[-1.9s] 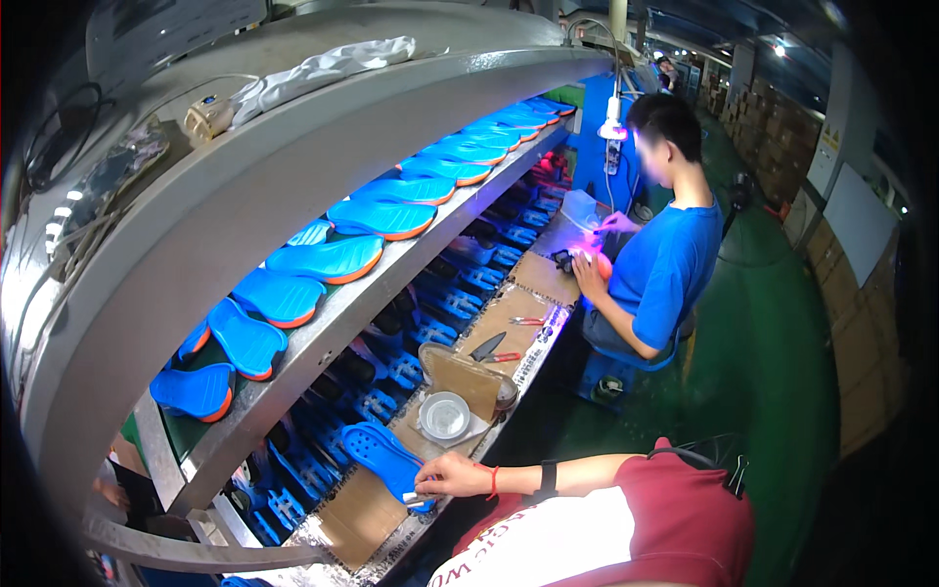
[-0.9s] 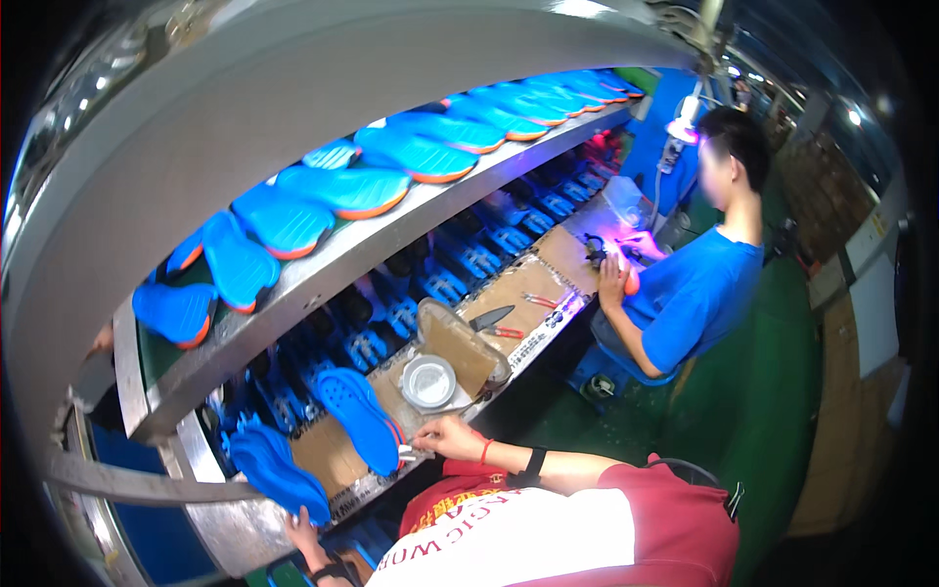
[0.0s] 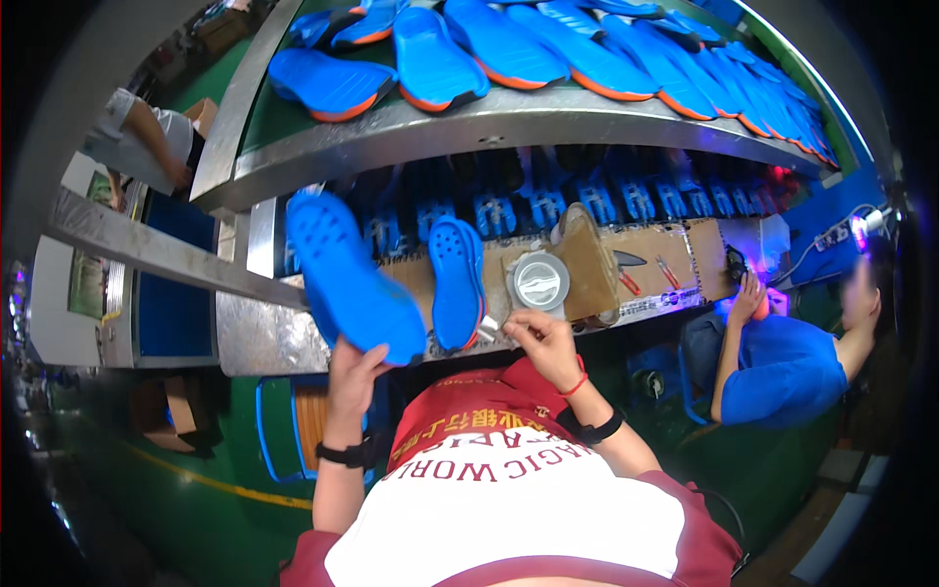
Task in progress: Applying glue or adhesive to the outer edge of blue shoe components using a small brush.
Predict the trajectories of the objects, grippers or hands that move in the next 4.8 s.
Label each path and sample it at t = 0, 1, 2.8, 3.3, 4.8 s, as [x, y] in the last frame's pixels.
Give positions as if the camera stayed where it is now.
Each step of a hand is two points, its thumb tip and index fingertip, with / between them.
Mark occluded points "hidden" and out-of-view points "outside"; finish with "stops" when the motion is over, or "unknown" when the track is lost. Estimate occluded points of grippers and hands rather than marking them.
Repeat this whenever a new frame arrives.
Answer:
small white glue brush: [491, 327] [471, 316] [536, 291] [531, 287] [479, 304]
blue sole with orange trim: [352, 282] [407, 224] [275, 106] stops
blue sole with orange trim: hidden [321, 295] [329, 287] [299, 297] [427, 221]
left hand: [383, 346]/[369, 316] [434, 319]/[417, 298] [338, 324]/[307, 320] [330, 348]/[315, 321] [435, 315]/[402, 282]
right hand: [509, 328]/[510, 325] [495, 315]/[494, 308] [541, 290]/[544, 290] [534, 287]/[536, 286] [500, 308]/[501, 299]

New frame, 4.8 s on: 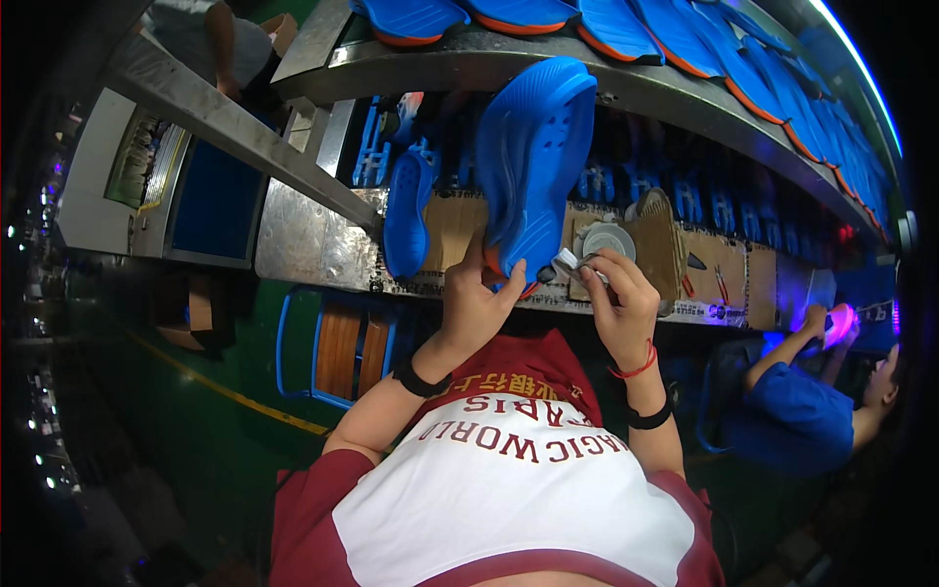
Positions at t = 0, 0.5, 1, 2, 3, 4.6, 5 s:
small white glue brush: [569, 263] [551, 268] [582, 268] [596, 261] [568, 257] [555, 256] [599, 251]
blue sole with orange trim: [536, 164] [539, 158] [341, 33] [363, 13] stops
blue sole with orange trim: [526, 230] [526, 230] [526, 230] [513, 227] [548, 164] [553, 159] outside
left hand: [522, 263]/[495, 220] [522, 249]/[495, 208] [330, 61]/[309, 59] [488, 261]/[488, 248] [533, 252]/[519, 202] [531, 237]/[512, 190] outside
right hand: [589, 272]/[592, 264] [580, 273]/[583, 264] [604, 275]/[606, 267] [600, 258]/[602, 257] [588, 269]/[592, 261] [584, 263]/[585, 254] [622, 258]/[621, 250]

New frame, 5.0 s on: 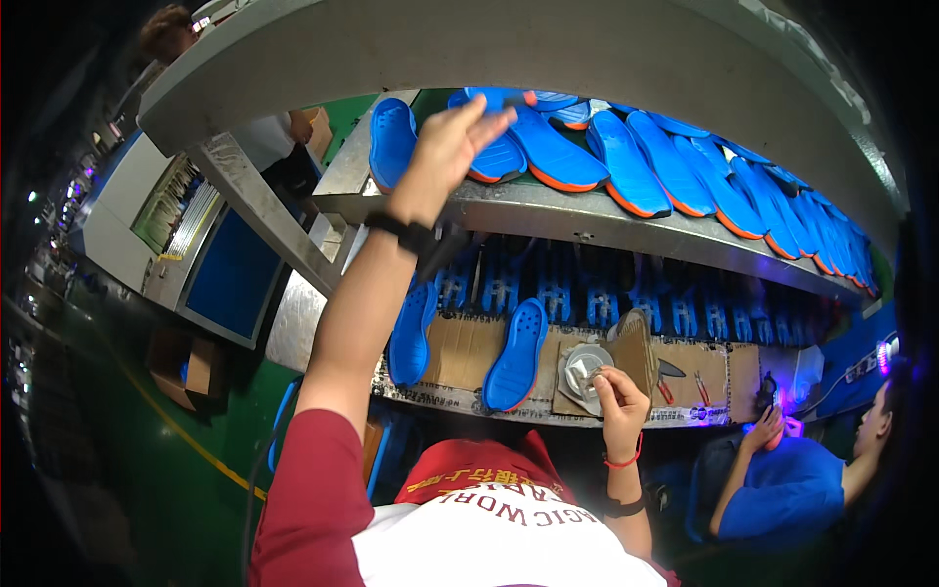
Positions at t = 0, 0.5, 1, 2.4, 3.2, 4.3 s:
small white glue brush: [581, 376] [585, 377] [582, 379] [545, 384] [540, 377] [580, 377]
blue sole with orange trim: [515, 354] [515, 354] [524, 351] [544, 300] [536, 291] [459, 99]
left hand: [487, 109]/[499, 113] [488, 372]/[479, 358] [489, 379]/[482, 377] [525, 375]/[519, 349] [522, 366]/[514, 339] [406, 331]/[381, 320]
right hand: [601, 381]/[601, 374] [595, 381]/[597, 380] [585, 378]/[587, 377] [560, 394]/[564, 387] [557, 385]/[559, 379] [591, 381]/[592, 379]

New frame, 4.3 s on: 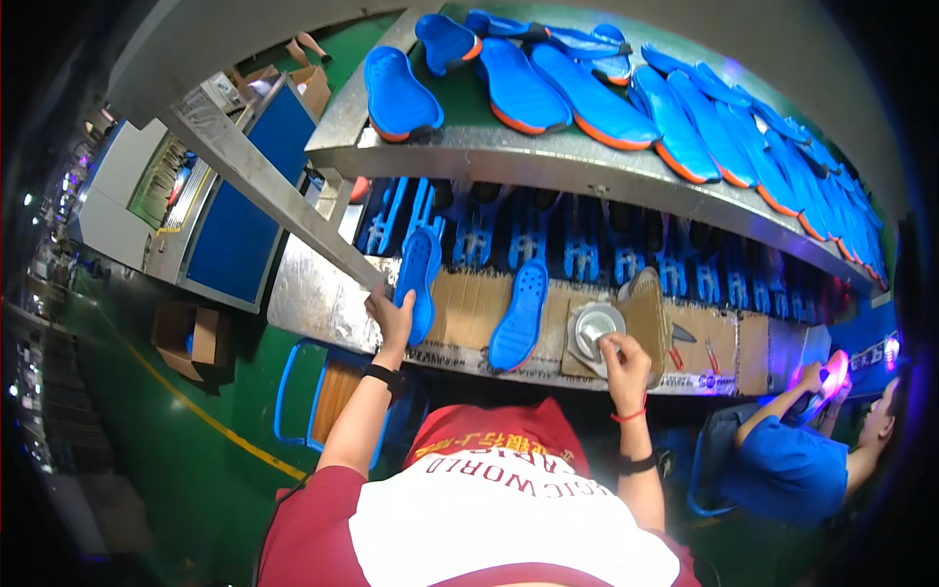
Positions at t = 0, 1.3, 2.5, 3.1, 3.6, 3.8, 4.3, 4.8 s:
small white glue brush: [593, 339] [595, 329] [552, 336] [585, 330] [573, 349] [576, 343] [586, 334] [590, 333]
blue sole with orange trim: [417, 282] [477, 258] [530, 243] [465, 181] [377, 93] [412, 94] stops
blue sole with orange trim: [518, 316] [518, 316] [518, 316] [518, 316] [518, 316] [518, 316] [517, 312] [491, 293]
left hand: [411, 290]/[385, 280] [492, 332]/[477, 300] [521, 335]/[512, 314] [478, 274]/[440, 228] [371, 118]/[370, 112] [397, 109]/[392, 112] [497, 346]/[482, 330] [490, 353]/[491, 323]
right hand: [605, 344]/[606, 342] [607, 340]/[609, 336] [571, 345]/[574, 338] [605, 339]/[604, 333] [593, 354]/[594, 346] [593, 347]/[594, 342] [594, 333]/[595, 333] [597, 333]/[598, 333]

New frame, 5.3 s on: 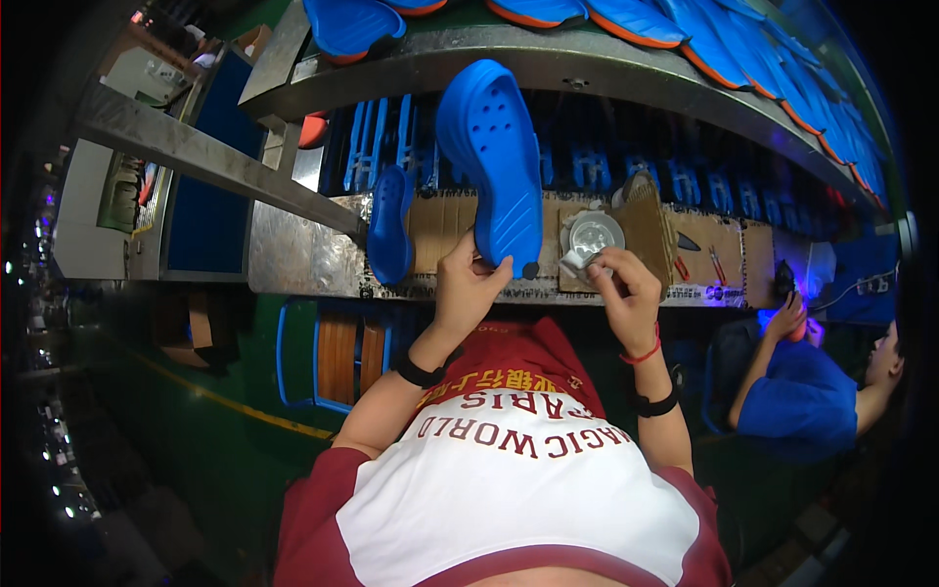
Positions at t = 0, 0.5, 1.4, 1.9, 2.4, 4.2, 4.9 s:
small white glue brush: [577, 263] [541, 274] [537, 263] [576, 254] [572, 263] [535, 256] [547, 248]
blue sole with orange trim: [494, 166] [518, 166] [505, 151] outside outside stops
blue sole with orange trim: [389, 225] [389, 225] [389, 225] [389, 225] [383, 225] [483, 150] [490, 152]
left hand: [509, 262]/[500, 228] [514, 262]/[502, 221] [511, 251]/[496, 221] outside [378, 220]/[348, 217] [501, 253]/[490, 234] [505, 253]/[495, 241]
right hand: [597, 269]/[600, 263] [564, 282]/[567, 274] [565, 269]/[568, 262] [600, 262]/[599, 253] [589, 261]/[590, 257] [559, 268]/[562, 258] [570, 257]/[572, 249]

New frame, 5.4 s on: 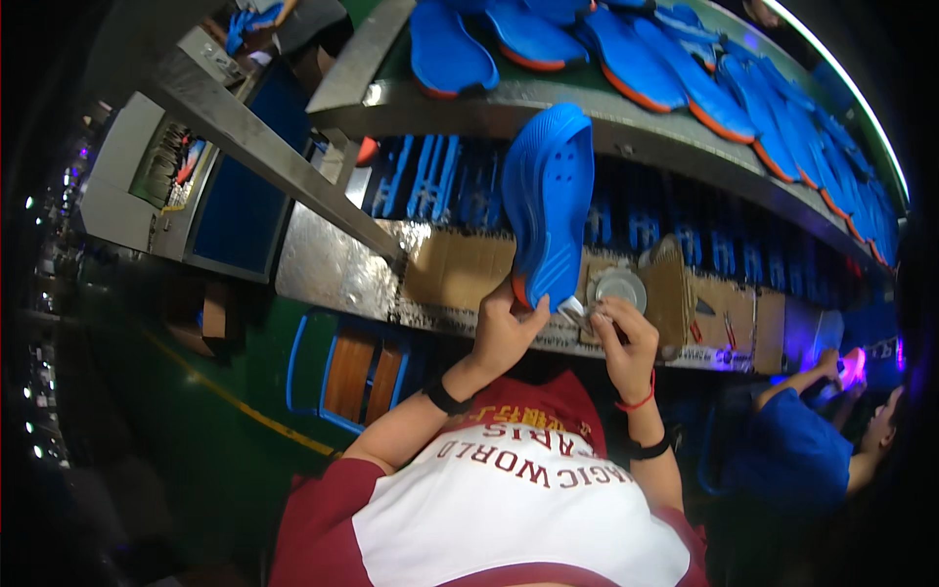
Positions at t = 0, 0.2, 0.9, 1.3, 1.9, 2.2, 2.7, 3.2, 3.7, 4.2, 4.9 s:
small white glue brush: [574, 310] [607, 298] [552, 314] [568, 311] [645, 338] [656, 343] [633, 336] [591, 325] [593, 329] [599, 327] [636, 334]
blue sole with orange trim: [547, 203] [483, 149] [411, 48] [385, 53] [447, 41] stops
left hand: [545, 298]/[536, 280] [512, 259]/[489, 229] [400, 61]/[395, 68] [376, 69]/[370, 64] [759, 220]/[761, 175] [778, 204]/[768, 169] [721, 250]/[751, 210] [549, 267]/[534, 231] [555, 254]/[544, 223] [579, 237]/[573, 204] [530, 297]/[514, 261]
right hand: [600, 318]/[602, 309] [620, 309]/[622, 302] [571, 324]/[572, 318] [595, 321]/[593, 314] [659, 347]/[659, 340] [668, 355]/[668, 348] [647, 344]/[645, 336] [604, 328]/[601, 322] [603, 332]/[600, 325] [610, 329]/[607, 323] [649, 342]/[649, 337]

